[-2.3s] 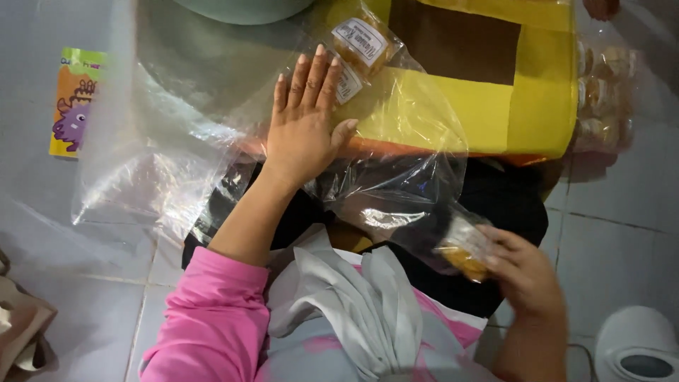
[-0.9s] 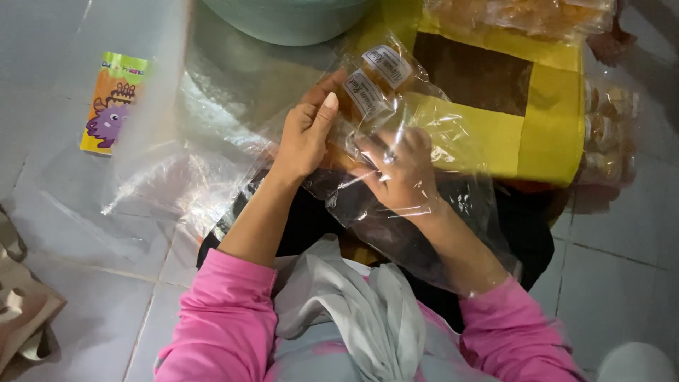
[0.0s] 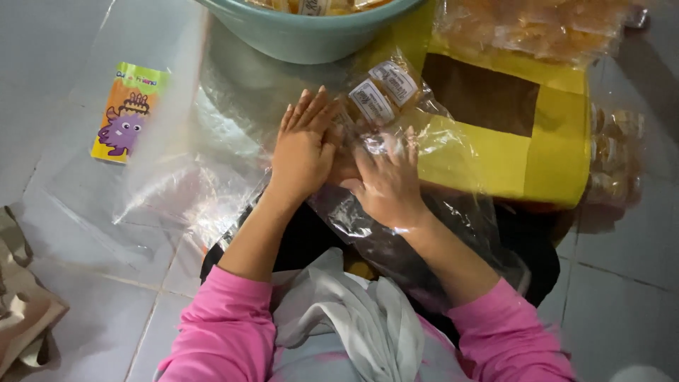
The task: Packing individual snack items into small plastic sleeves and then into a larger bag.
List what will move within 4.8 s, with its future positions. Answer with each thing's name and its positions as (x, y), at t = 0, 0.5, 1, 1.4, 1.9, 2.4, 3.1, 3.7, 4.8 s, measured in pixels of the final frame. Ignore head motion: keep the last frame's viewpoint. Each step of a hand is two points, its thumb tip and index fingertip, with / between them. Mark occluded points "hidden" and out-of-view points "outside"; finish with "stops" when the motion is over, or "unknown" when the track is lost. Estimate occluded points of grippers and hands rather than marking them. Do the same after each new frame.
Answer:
small labelled chip packet: (334, 149) (317, 137) stops
small labelled chip packet: hidden hidden hidden hidden outside (422, 145) (424, 127) (411, 136) (420, 151)
large clear plastic bag: (419, 175) (402, 165) (402, 166) (393, 161) stops
left hand: (340, 131)/(339, 103) (396, 123)/(381, 78) (386, 139)/(382, 93) (388, 131)/(375, 98) (394, 137)/(382, 102) (394, 132)/(379, 85) (423, 119)/(418, 99) (399, 114)/(396, 101) (423, 152)/(425, 134)
right hand: (334, 185)/(351, 144) (394, 244)/(379, 204) unknown

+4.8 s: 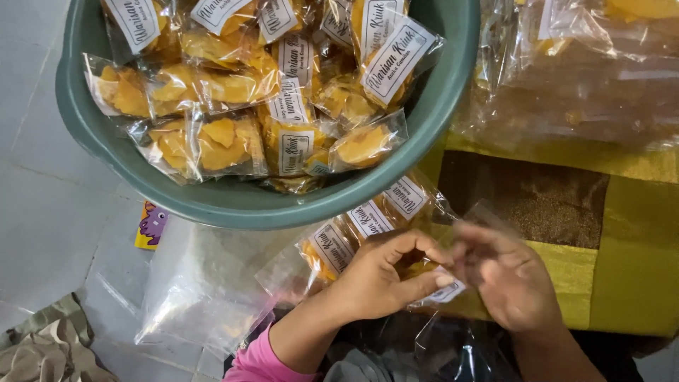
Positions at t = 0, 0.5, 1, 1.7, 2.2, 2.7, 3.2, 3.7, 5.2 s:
small labelled chip packet: (437, 278) (431, 292) (429, 261) (436, 250) (430, 258) (435, 238) (428, 247) (431, 259) (443, 252)
left hand: (441, 281)/(443, 262) (441, 279)/(425, 276) (428, 240)/(421, 245) (436, 257)/(428, 235) (423, 247)/(425, 249) (442, 281)/(434, 273) (410, 247)/(405, 185) (436, 272)/(436, 211) (426, 251)/(441, 212)
right hand: (480, 274)/(463, 230) (459, 283)/(471, 288) (474, 259)/(459, 234) (452, 260)/(456, 255) (466, 257)/(460, 263) (463, 282)/(467, 269) (454, 296)/(457, 285) (455, 274)/(456, 229) (460, 284)/(473, 276)

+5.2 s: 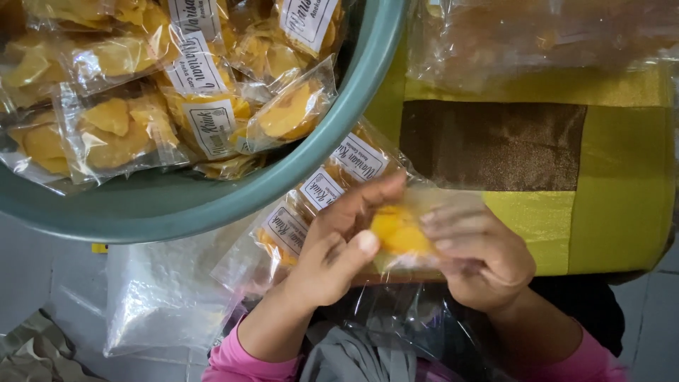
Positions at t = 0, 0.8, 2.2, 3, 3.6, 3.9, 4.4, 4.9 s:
small labelled chip packet: (403, 231) (408, 240) (426, 250) (407, 227) (401, 200) (402, 178) (586, 276) (536, 364)
large clear plastic bag: (377, 276) (377, 276) (377, 276) (377, 276) (377, 276) (377, 276) (377, 276) (381, 321)
left hand: (376, 240)/(397, 185) (388, 231)/(379, 218) (413, 264)/(383, 171) (399, 235)/(363, 179) (413, 381)/(375, 318) outside outside outside
right hand: (428, 261)/(440, 251) (440, 243)/(475, 214) (438, 242)/(447, 227) (421, 281)/(437, 182) (410, 234)/(418, 163) (408, 216)/(423, 153) (566, 325)/(583, 242) outside/(558, 340)

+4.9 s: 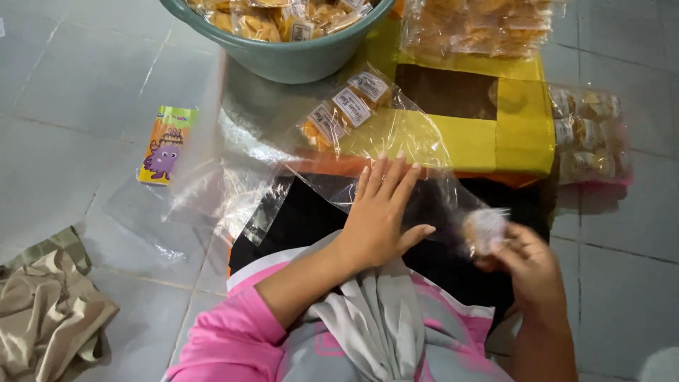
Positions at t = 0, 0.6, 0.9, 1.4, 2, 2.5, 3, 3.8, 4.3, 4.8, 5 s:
small labelled chip packet: (485, 233) (501, 219) (474, 240) (444, 197) (314, 148) (305, 138) (297, 141) stops
large clear plastic bag: (393, 159) (397, 167) (396, 165) (412, 164) (408, 160) (405, 160) (400, 161) (395, 170) (388, 161) (372, 144) (371, 144)
left hand: (428, 230)/(415, 167) (430, 231)/(421, 177) (432, 234)/(418, 174) (431, 260)/(441, 195) (425, 238)/(440, 229) (416, 242)/(424, 236) (411, 246)/(418, 206) (379, 218)/(385, 177) (368, 217)/(364, 208) (372, 221)/(367, 206) (367, 206)/(363, 173)
right hand: (498, 245)/(498, 224) (511, 230)/(519, 212) (485, 241)/(479, 217) (432, 198)/(426, 185) (337, 155)/(325, 136) (333, 148)/(328, 135) (325, 178)/(316, 140) (515, 269)/(502, 241) (412, 214)/(418, 203) (391, 196)/(397, 169) (385, 192)/(388, 170)

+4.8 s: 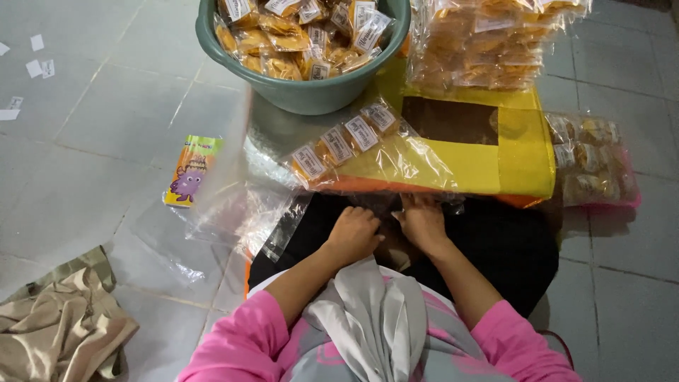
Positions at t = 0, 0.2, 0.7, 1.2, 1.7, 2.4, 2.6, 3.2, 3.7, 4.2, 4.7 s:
small labelled chip packet: (370, 32) (370, 32) (370, 32) (379, 23) (376, 1) (414, 228) (425, 222) (402, 250) (389, 280) (387, 256) (394, 256)
left hand: (380, 240)/(375, 225) (375, 225)/(370, 194) (386, 129)/(387, 111) (378, 44)/(351, 16) (365, 14)/(360, 13) (399, 242)/(396, 219) (409, 247)/(403, 217) (404, 240)/(400, 247) (396, 248)/(393, 253) (377, 232)/(387, 236) (387, 236)/(383, 239)
right hand: (398, 217)/(403, 191) (392, 212)/(394, 191) (399, 250)/(389, 235) (393, 253)/(388, 240) (391, 251)/(387, 239) (433, 224)/(418, 225) (436, 205)/(433, 198) (408, 226)/(405, 234) (414, 230)/(405, 247) (402, 227)/(409, 213) (404, 247)/(416, 243)

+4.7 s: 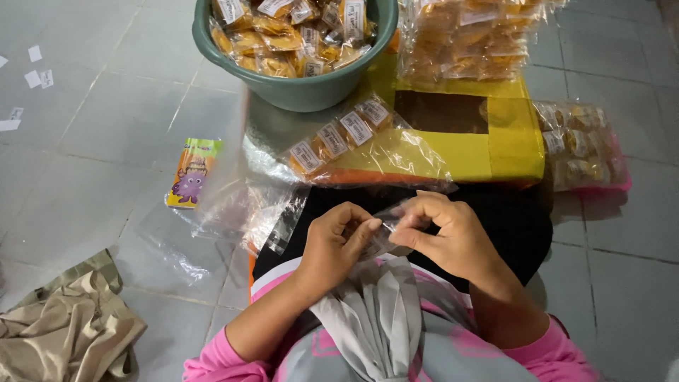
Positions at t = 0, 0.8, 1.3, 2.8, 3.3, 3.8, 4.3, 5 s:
small labelled chip packet: (384, 239) (375, 219) (374, 219) (386, 228) (389, 226) (387, 243) (379, 224) (380, 222)
left hand: (378, 223)/(375, 226) (374, 220)/(368, 197) (379, 222)/(374, 207) (362, 206)/(376, 207) (358, 206)/(378, 201) (399, 254)/(399, 231) (380, 216)/(376, 215) (356, 201)/(369, 209)
right hand: (395, 232)/(406, 228) (430, 248)/(398, 225) (437, 245)/(406, 211) (446, 241)/(424, 224) (458, 227)/(431, 215) (410, 238)/(395, 230) (392, 221)/(392, 204) (408, 206)/(400, 212)

